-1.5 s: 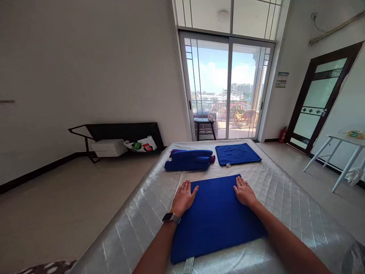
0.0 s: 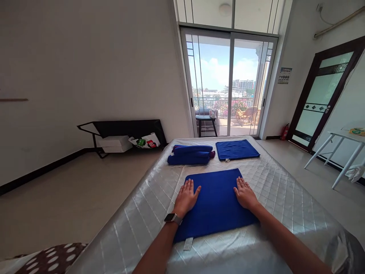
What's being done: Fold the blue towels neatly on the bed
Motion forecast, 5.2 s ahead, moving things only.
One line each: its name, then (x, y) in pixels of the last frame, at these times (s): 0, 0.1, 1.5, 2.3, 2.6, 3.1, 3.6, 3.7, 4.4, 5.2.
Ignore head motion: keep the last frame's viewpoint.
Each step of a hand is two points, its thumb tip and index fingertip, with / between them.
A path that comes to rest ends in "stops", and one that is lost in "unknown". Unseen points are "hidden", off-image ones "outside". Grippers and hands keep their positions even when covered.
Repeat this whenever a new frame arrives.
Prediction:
left hand: (199, 188)/(191, 180) (198, 186)/(191, 180) (199, 199)/(192, 189) (227, 210)/(221, 197) (191, 219)/(188, 202) (198, 214)/(192, 200) (229, 190)/(223, 182) (211, 192)/(204, 183) (203, 187)/(197, 179) (196, 179)/(191, 174)
right hand: (233, 187)/(236, 178) (233, 187)/(236, 178) (237, 202)/(240, 190) (237, 203)/(240, 190) (237, 203)/(240, 191) (233, 186)/(236, 178) (233, 187)/(236, 179) (233, 187)/(236, 179) (228, 175)/(231, 168) (230, 175)/(232, 169)

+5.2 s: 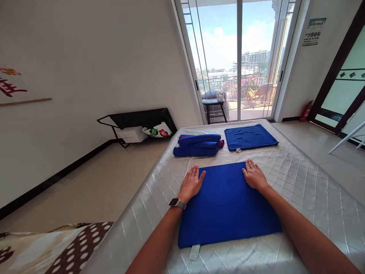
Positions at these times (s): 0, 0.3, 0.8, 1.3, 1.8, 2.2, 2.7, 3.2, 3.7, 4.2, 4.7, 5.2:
left hand: (204, 173)/(200, 167) (199, 173)/(194, 167) (199, 170)/(194, 164) (246, 177)/(240, 166) (200, 178)/(197, 171) (206, 176)/(201, 168) (232, 189)/(227, 177) (201, 194)/(195, 183) (223, 196)/(221, 182) (222, 213)/(224, 198) (183, 244)/(189, 237) (184, 236)/(191, 232)
right hand: (243, 168)/(245, 160) (244, 168)/(246, 160) (246, 177)/(249, 167) (246, 178)/(248, 168) (246, 176)/(248, 167) (246, 183)/(249, 172) (247, 183)/(249, 172) (250, 193)/(251, 180) (252, 202)/(254, 186) (251, 202)/(253, 186) (272, 234)/(264, 230) (276, 224)/(269, 227)

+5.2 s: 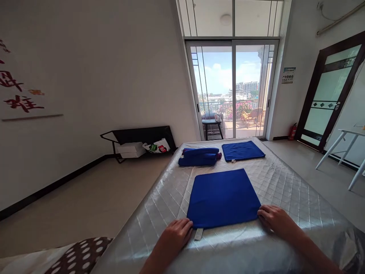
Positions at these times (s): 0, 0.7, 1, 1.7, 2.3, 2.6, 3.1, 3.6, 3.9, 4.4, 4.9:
blue towel: (223, 196) (245, 202) (255, 189) (241, 131) (242, 147) (242, 148) (241, 149) (235, 145) stops
blue towel: (201, 151) (201, 151) (201, 151) (201, 151) (201, 151) (201, 151) (201, 151) (201, 151) (199, 152) (206, 138) (223, 139)
left hand: (189, 226)/(194, 225) (189, 204)/(193, 198) (205, 170)/(204, 170) (225, 140)/(226, 140) (227, 159)/(229, 159) (227, 160)/(228, 161) (227, 160)/(228, 162) (188, 138)/(191, 140) (168, 140)/(169, 141) (189, 132)/(192, 133) (235, 145)/(231, 133)
right hand: (260, 212)/(257, 217) (302, 185)/(294, 177) (301, 165)/(293, 160) (265, 131)/(263, 132) (264, 154)/(261, 153) (263, 155)/(261, 154) (262, 157)/(261, 158) (225, 151)/(222, 150) (214, 152)/(212, 148) (222, 131)/(226, 128) (237, 129)/(244, 123)

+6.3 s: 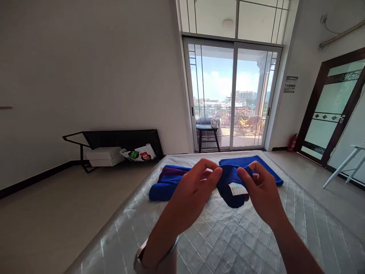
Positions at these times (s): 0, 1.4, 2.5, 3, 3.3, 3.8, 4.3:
blue towel: (231, 183) (219, 202) (216, 210) (219, 257) (220, 260) (224, 266) (224, 266)
left hand: (222, 168)/(219, 176) (213, 183)/(215, 187) (15, 222)/(43, 209) unknown
right hand: (234, 167)/(245, 180) (248, 180)/(234, 174) (360, 192)/(335, 189) outside unknown

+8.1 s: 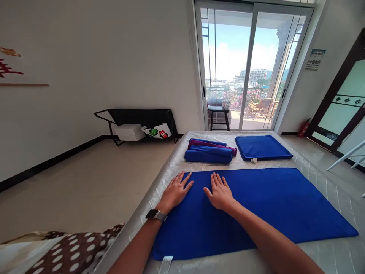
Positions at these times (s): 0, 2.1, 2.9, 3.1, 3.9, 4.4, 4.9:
left hand: (192, 182)/(191, 173) (189, 183)/(190, 173) (189, 182)/(189, 173) (189, 183)/(190, 173) (190, 182)/(190, 172) (188, 182)/(188, 174) (248, 180)/(243, 171)
right hand: (205, 185)/(212, 173) (311, 199)/(311, 186) (289, 175)/(291, 168) (296, 175)/(299, 169) (268, 174)/(268, 167) (288, 172)/(287, 167) (288, 172)/(288, 166)

